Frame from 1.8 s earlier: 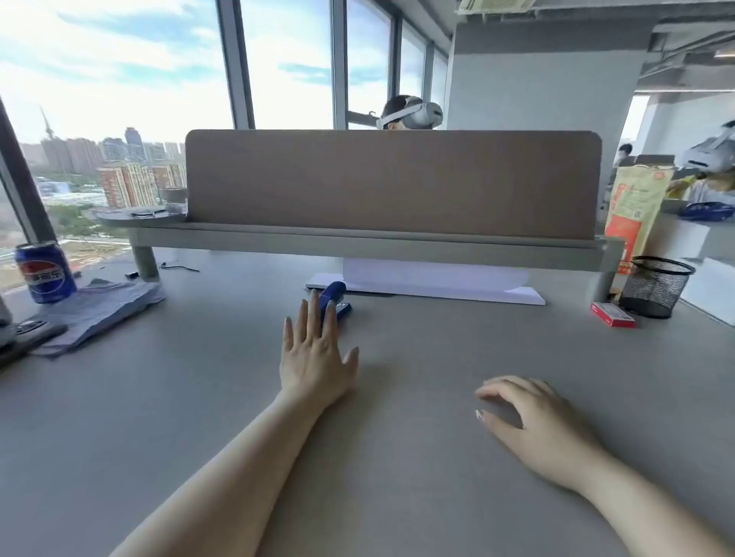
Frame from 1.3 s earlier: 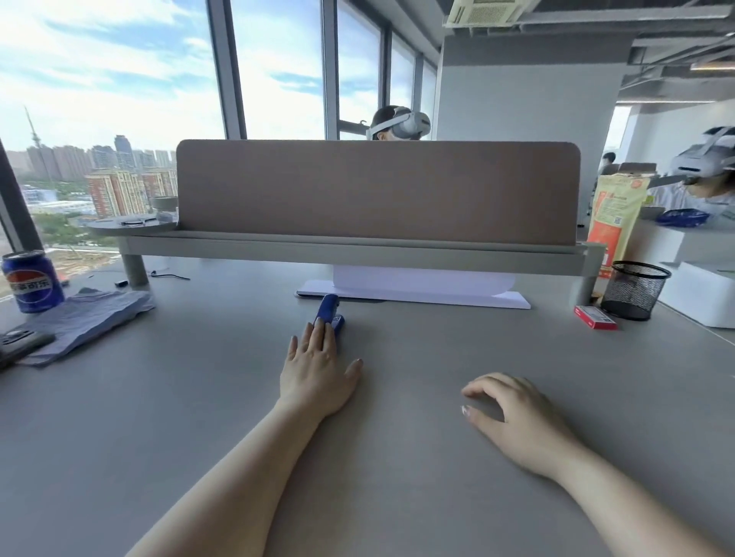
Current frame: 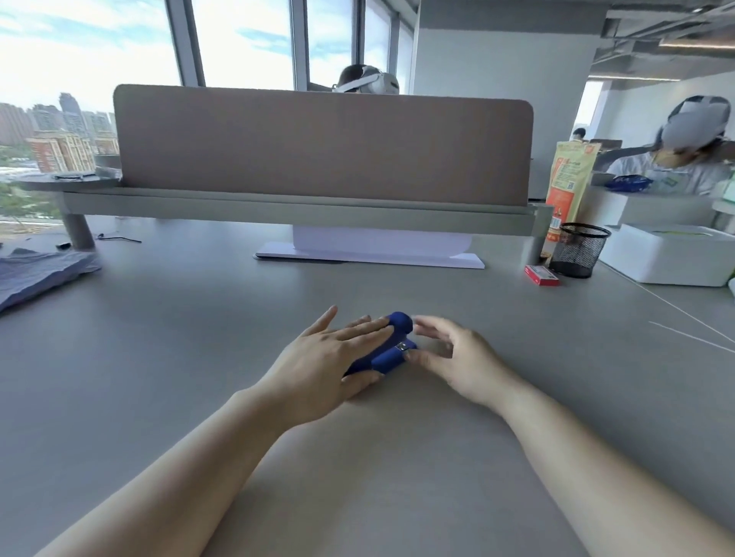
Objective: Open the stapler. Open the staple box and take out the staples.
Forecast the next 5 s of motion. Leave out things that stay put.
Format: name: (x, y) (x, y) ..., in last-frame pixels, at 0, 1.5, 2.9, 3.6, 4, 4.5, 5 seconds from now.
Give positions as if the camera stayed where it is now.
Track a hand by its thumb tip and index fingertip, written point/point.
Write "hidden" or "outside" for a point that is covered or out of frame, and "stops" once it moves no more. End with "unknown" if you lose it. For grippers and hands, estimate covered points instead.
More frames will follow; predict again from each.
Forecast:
blue stapler: (384, 348) (373, 338) (363, 294) (363, 288) stops
red staple box: (541, 276) (541, 276) (541, 276) (541, 276) (541, 276) (532, 274) (525, 323)
left hand: (384, 364)/(396, 315) (368, 315)/(371, 293) (319, 297)/(310, 287) (369, 290)/(358, 263) (510, 328)/(493, 301) (511, 329)/(493, 301) (501, 337)/(492, 312)
right hand: (403, 351)/(407, 317) (395, 339)/(395, 330) (420, 300)/(420, 283) (458, 305)/(465, 287) (533, 313)/(557, 291) (522, 288)/(539, 270) (531, 350)/(523, 319)

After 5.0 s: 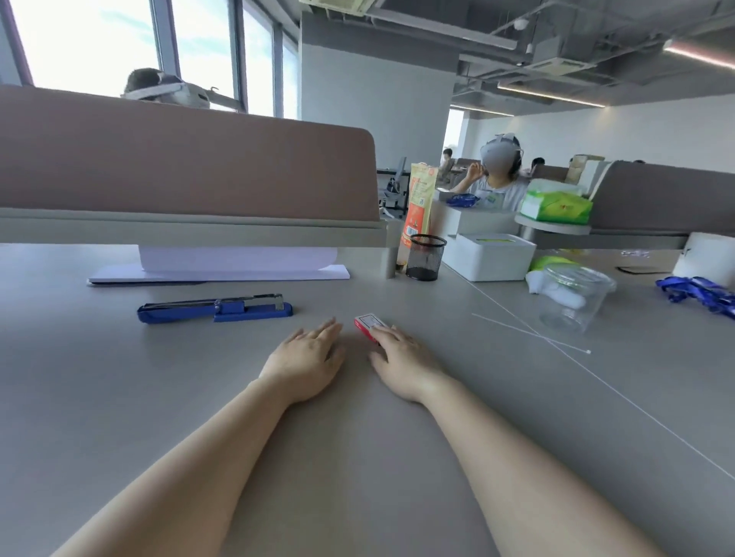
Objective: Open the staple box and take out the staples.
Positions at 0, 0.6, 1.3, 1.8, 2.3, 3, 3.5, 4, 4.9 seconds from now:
red staple box: (370, 327) (376, 355) (363, 362) (367, 364) (357, 374) stops
left hand: (345, 344)/(341, 321) (345, 374)/(337, 334) (361, 386)/(353, 345) (358, 383)/(355, 347) (352, 381)/(349, 351) stops
right hand: (372, 352)/(369, 324) (376, 370)/(381, 348) (373, 375)/(374, 344) (392, 379)/(391, 349) (397, 384)/(379, 360) (391, 363)/(378, 364) (385, 363)/(376, 364) (385, 362)/(378, 361) (387, 356)/(380, 363)

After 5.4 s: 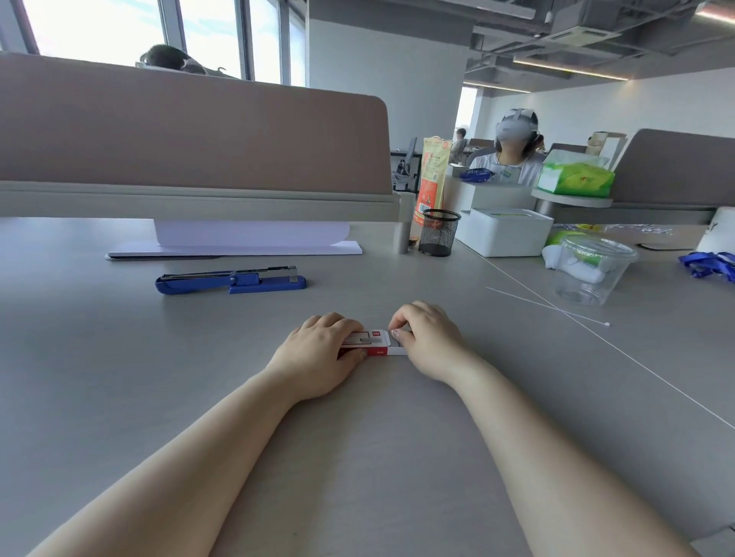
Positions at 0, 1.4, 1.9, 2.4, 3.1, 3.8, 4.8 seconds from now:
red staple box: (370, 342) (369, 342) (369, 342) (368, 341) (371, 341) (366, 341) (391, 319)
strip of staples: hidden hidden (394, 336) (393, 328) (448, 313) (401, 322) (429, 304)
left hand: (366, 345)/(365, 323) (367, 346)/(365, 325) (366, 345)/(363, 323) (367, 346)/(364, 324) (367, 348)/(359, 319) (359, 347)/(358, 329) (390, 327)/(385, 312)
right hand: (396, 325)/(393, 327) (393, 335)/(382, 334) (404, 322)/(395, 326) (402, 315)/(394, 319) (457, 303)/(452, 304) (410, 313)/(408, 315) (439, 300)/(434, 301)

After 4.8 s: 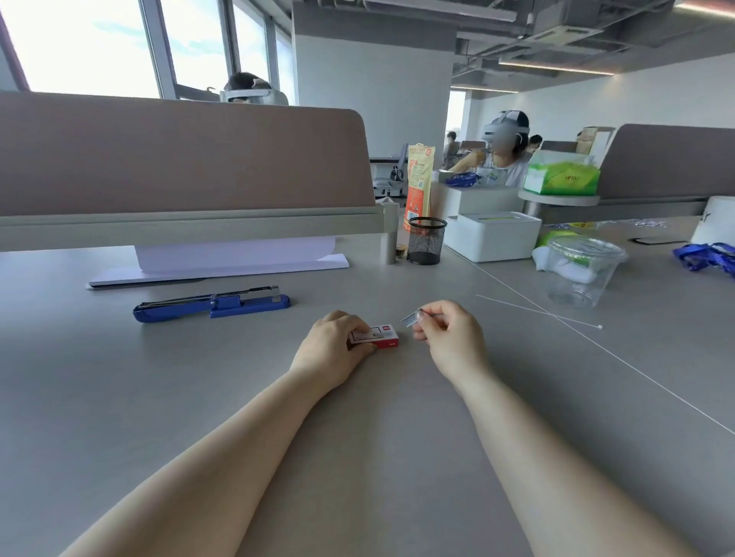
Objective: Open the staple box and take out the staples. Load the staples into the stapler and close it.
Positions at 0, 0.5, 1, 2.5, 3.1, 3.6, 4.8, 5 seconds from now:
blue stapler: (212, 304) (212, 304) (208, 303) (177, 342) (180, 361) stops
strip of staples: (411, 319) (305, 314) (264, 325) (247, 321) (246, 319) (244, 331) (243, 340) (243, 340)
left hand: (373, 345)/(369, 328) (229, 357)/(219, 329) (215, 320)/(189, 291) (192, 364)/(169, 318) (182, 376)/(181, 340) (181, 390)/(184, 341) stops
right hand: (422, 314)/(417, 315) (315, 307)/(310, 309) (273, 314)/(269, 318) (247, 317)/(254, 318) (253, 322)/(252, 313) (250, 332)/(248, 324) (252, 338)/(247, 331) (251, 341)/(246, 333)

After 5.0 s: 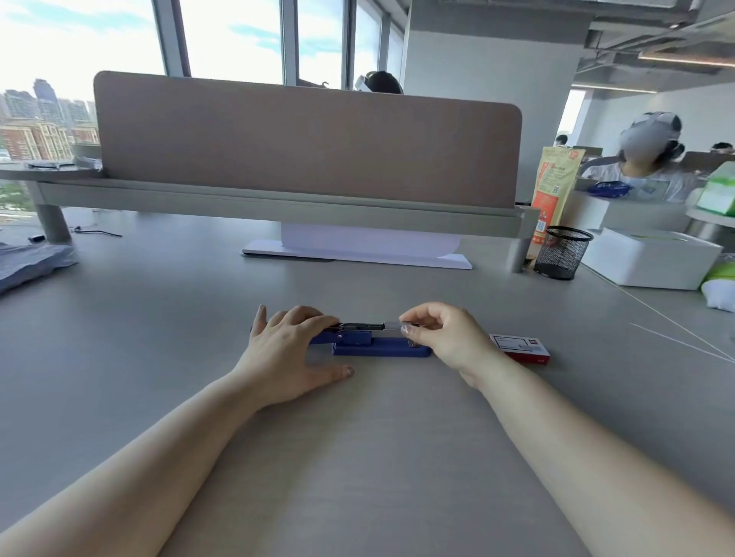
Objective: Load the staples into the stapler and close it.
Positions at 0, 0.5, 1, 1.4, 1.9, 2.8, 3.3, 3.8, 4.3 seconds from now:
blue stapler: (342, 339) (342, 339) (343, 339) (342, 338) (379, 332) (400, 338) (404, 334) (414, 286) (413, 261)
red staple box: (520, 349) (520, 349) (520, 349) (520, 349) (520, 349) (520, 349) (504, 346) (468, 310) (449, 280)
left hand: (352, 366)/(341, 316) (348, 362)/(338, 311) (323, 346)/(295, 297) (301, 340)/(264, 299) (344, 296)/(344, 240) (393, 358)/(396, 318) (410, 360)/(391, 313) (423, 297)/(407, 266) (421, 269)/(407, 246)
right hand: (401, 328)/(399, 320) (408, 332)/(397, 311) (400, 340)/(393, 327) (412, 341)/(420, 322) (452, 317)/(438, 317) (482, 336)/(469, 325) (533, 367)/(524, 351) (499, 319)/(474, 302) (471, 286)/(455, 272)

